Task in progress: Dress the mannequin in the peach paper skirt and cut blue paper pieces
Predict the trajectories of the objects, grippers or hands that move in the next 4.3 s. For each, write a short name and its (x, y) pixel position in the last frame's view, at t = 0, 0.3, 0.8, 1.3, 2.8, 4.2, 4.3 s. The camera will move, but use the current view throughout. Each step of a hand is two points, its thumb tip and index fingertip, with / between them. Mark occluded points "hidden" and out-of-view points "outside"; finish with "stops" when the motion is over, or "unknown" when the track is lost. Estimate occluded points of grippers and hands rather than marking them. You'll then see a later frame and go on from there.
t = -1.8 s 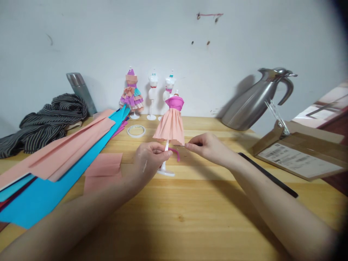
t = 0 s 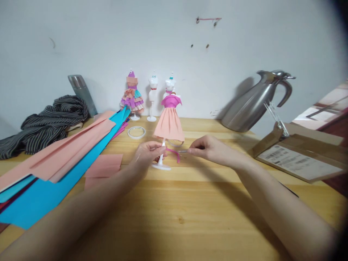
blue-handled thread snips: (186, 151) (189, 152) (189, 158) (190, 150) (190, 151) (190, 154) (191, 154)
left hand: (171, 147)/(167, 150) (168, 146)/(167, 149) (167, 148)/(168, 156) (165, 148)/(168, 153) (167, 153)/(168, 159) stops
right hand: (185, 151)/(198, 158) (190, 152)/(194, 161) (192, 158)/(195, 168) (194, 148)/(191, 159) (191, 149)/(194, 163) (191, 154)/(195, 165) (192, 152)/(193, 164)

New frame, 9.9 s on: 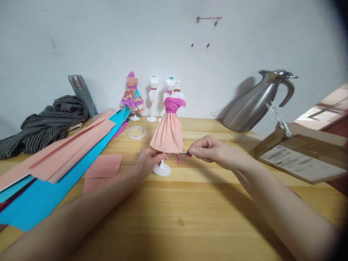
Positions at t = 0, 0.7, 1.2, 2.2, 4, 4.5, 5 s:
small mannequin with peach skirt and magenta top: (169, 130) (170, 131) (169, 131) (162, 127) (166, 128) (167, 129) (169, 131)
blue-handled thread snips: (186, 153) (187, 155) (186, 155) (194, 155) hidden hidden (188, 166)
right hand: (186, 151)/(193, 165) (187, 155)/(195, 167) (186, 154)/(195, 166) (193, 164)/(190, 159) unknown

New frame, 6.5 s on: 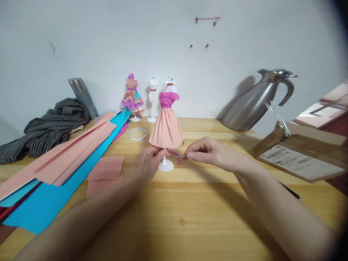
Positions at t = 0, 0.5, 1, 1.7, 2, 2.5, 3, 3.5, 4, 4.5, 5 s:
small mannequin with peach skirt and magenta top: (166, 125) (165, 112) (165, 114) (167, 114) stops
blue-handled thread snips: (184, 156) (179, 130) (181, 130) (180, 126) (180, 131) stops
left hand: (167, 150)/(168, 157) (167, 135)/(167, 138) (166, 134)/(166, 141) (168, 134)/(167, 143) (170, 136)/(168, 146) (169, 135)/(167, 145) (169, 135)/(168, 144) (169, 134)/(167, 144) (168, 135)/(167, 145) stops
right hand: (184, 156)/(191, 168) (179, 129)/(195, 140) (182, 126)/(186, 139) (179, 124)/(195, 135) (180, 130)/(193, 141) (182, 128)/(186, 140) (180, 126)/(192, 140) (179, 126)/(190, 140) (180, 126)/(195, 138) (179, 127)/(193, 138) (180, 128)/(188, 141)

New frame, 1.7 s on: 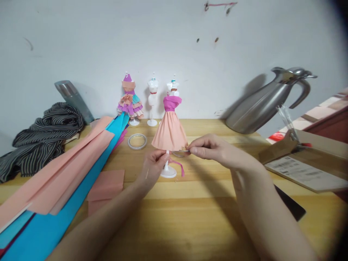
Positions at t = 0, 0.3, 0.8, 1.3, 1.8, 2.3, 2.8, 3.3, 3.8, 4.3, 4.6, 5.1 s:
blue-handled thread snips: (187, 151) (188, 156) (190, 155) (187, 153) (186, 153) (186, 153) (186, 154) (186, 153) (186, 153) (187, 157) (185, 159) (183, 153)
right hand: (187, 151)/(204, 161) (188, 158)/(201, 166) (191, 156)/(194, 163) (188, 154)/(200, 165) (187, 154)/(199, 165) (187, 154)/(204, 164) (187, 154)/(202, 164) (187, 154)/(195, 164) (187, 153)/(201, 163) (188, 158)/(208, 162) (186, 160)/(208, 162) (184, 154)/(200, 162)

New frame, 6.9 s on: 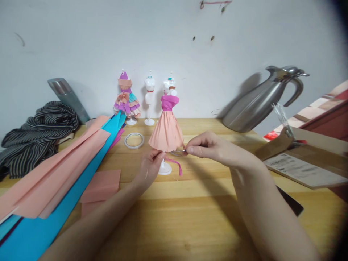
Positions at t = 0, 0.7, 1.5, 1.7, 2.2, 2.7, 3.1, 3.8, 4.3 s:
small mannequin with peach skirt and magenta top: (166, 128) (167, 129) (169, 130) (168, 129) (163, 128) (161, 125) (159, 124) (156, 121) (148, 120)
blue-handled thread snips: (184, 151) (184, 153) (183, 153) (183, 154) (193, 148) (179, 153) (186, 150) (186, 144) (175, 142)
left hand: (165, 153)/(167, 159) (165, 153)/(166, 161) (165, 154)/(166, 160) (165, 153)/(166, 160) (163, 150)/(164, 158) (162, 149)/(163, 153) (160, 149)/(160, 153) (160, 146)/(159, 148) (156, 144)/(155, 148)
right hand: (185, 149)/(206, 155) (185, 152)/(205, 157) (183, 152)/(204, 156) (184, 153)/(204, 158) (196, 152)/(194, 156) (168, 157)/(175, 161) (178, 156)/(180, 159) (179, 155)/(169, 155) (167, 146)/(158, 145)

